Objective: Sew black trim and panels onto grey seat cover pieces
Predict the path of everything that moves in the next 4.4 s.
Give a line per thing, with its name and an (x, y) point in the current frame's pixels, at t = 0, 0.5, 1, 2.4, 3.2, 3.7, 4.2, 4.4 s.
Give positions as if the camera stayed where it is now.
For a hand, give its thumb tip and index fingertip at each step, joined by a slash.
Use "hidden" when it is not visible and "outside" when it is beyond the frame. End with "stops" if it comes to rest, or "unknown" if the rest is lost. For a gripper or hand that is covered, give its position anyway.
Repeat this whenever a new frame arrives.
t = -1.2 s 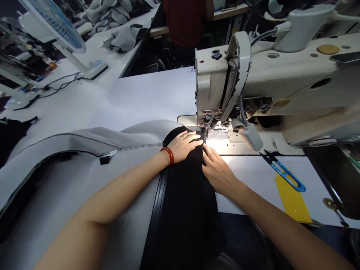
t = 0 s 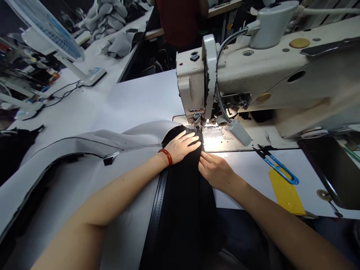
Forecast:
grey seat cover with black panels: (129, 210) (132, 176) (136, 165) (132, 162) (130, 167) (131, 166) (132, 164) (130, 167)
left hand: (189, 146)/(199, 144) (193, 143)/(200, 138) (192, 144)/(200, 137) (206, 185)/(209, 190) (200, 150)/(198, 154) (194, 152)/(197, 151) (198, 134)/(198, 138) (195, 138)/(199, 135)
right hand: (201, 163)/(197, 165) (204, 159)/(196, 156) unknown

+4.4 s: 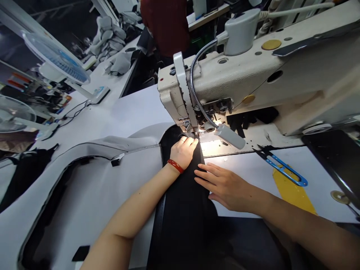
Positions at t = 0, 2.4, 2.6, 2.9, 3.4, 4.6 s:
grey seat cover with black panels: (129, 180) (132, 159) (131, 150) (128, 150) (128, 153) (137, 129)
left hand: (192, 144)/(197, 141) (189, 165)/(199, 155) (189, 158)/(197, 148) (187, 184)/(204, 169) (191, 172)/(199, 170) (192, 146)/(196, 149)

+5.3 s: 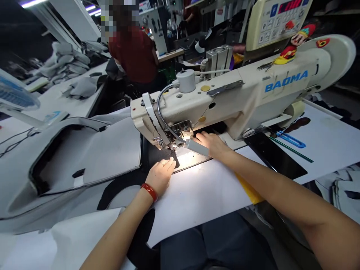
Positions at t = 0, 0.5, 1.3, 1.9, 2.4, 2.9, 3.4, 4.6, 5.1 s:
narrow black strap: hidden (211, 147) (192, 216) (193, 203) (181, 214) (171, 201) (164, 195) (179, 179) (172, 179)
left hand: (167, 169)/(175, 163) (169, 174)/(175, 166) (194, 214)/(202, 216) (198, 206)/(204, 201) (185, 217)/(195, 212) (165, 204)/(179, 201) (160, 180)/(165, 182) (179, 181)/(178, 184) (175, 178)/(175, 181)
right hand: (198, 141)/(197, 143) (222, 142)/(213, 144) (226, 149)/(224, 149) (229, 152)/(230, 156) (181, 171)/(178, 172) (180, 199)/(183, 200) unknown

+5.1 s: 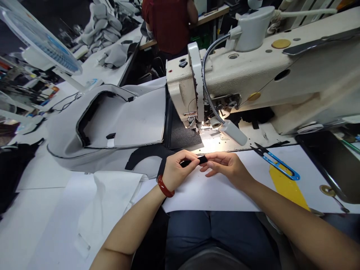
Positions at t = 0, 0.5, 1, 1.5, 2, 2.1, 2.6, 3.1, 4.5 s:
left hand: (199, 160)/(198, 164) (185, 148)/(192, 150) (195, 138)/(195, 141) (194, 137)/(196, 139) (194, 145)/(197, 139) (192, 140)/(196, 138) (192, 138)/(195, 137) (192, 138)/(196, 139) (181, 148)/(188, 142)
right hand: (205, 163)/(201, 160) (199, 155)/(194, 150) (193, 167)/(194, 151) (193, 168)/(195, 151) (207, 149)/(201, 151) (207, 147)/(202, 149) (203, 144)/(204, 149) (203, 144)/(205, 151) (203, 144)/(201, 140)

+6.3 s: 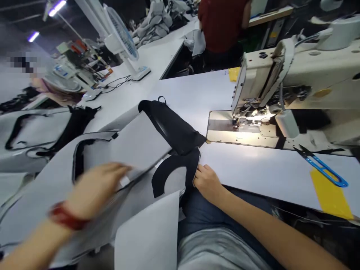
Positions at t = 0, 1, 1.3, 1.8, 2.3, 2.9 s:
grey seat cover with black panels: (132, 154) (134, 155) (135, 153) (137, 153) (139, 151) (142, 153)
right hand: (195, 174)/(195, 181) (202, 157)/(194, 159) (202, 161)/(197, 166) (204, 156)/(199, 159) (205, 159)/(201, 160) (209, 147)/(201, 140)

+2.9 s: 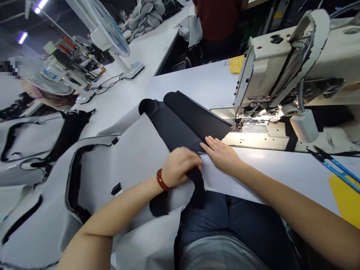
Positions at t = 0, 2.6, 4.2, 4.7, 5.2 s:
grey seat cover with black panels: (135, 165) (136, 214) (164, 177) (174, 183) (176, 184)
left hand: (194, 158)/(200, 158) (42, 216)/(48, 194) (217, 132)/(218, 132) (232, 127)/(235, 126) (232, 128)/(235, 129)
right hand: (210, 151)/(201, 144) (216, 157)/(208, 152) (211, 157)/(204, 153) (234, 152)/(230, 154) (232, 154)/(231, 160)

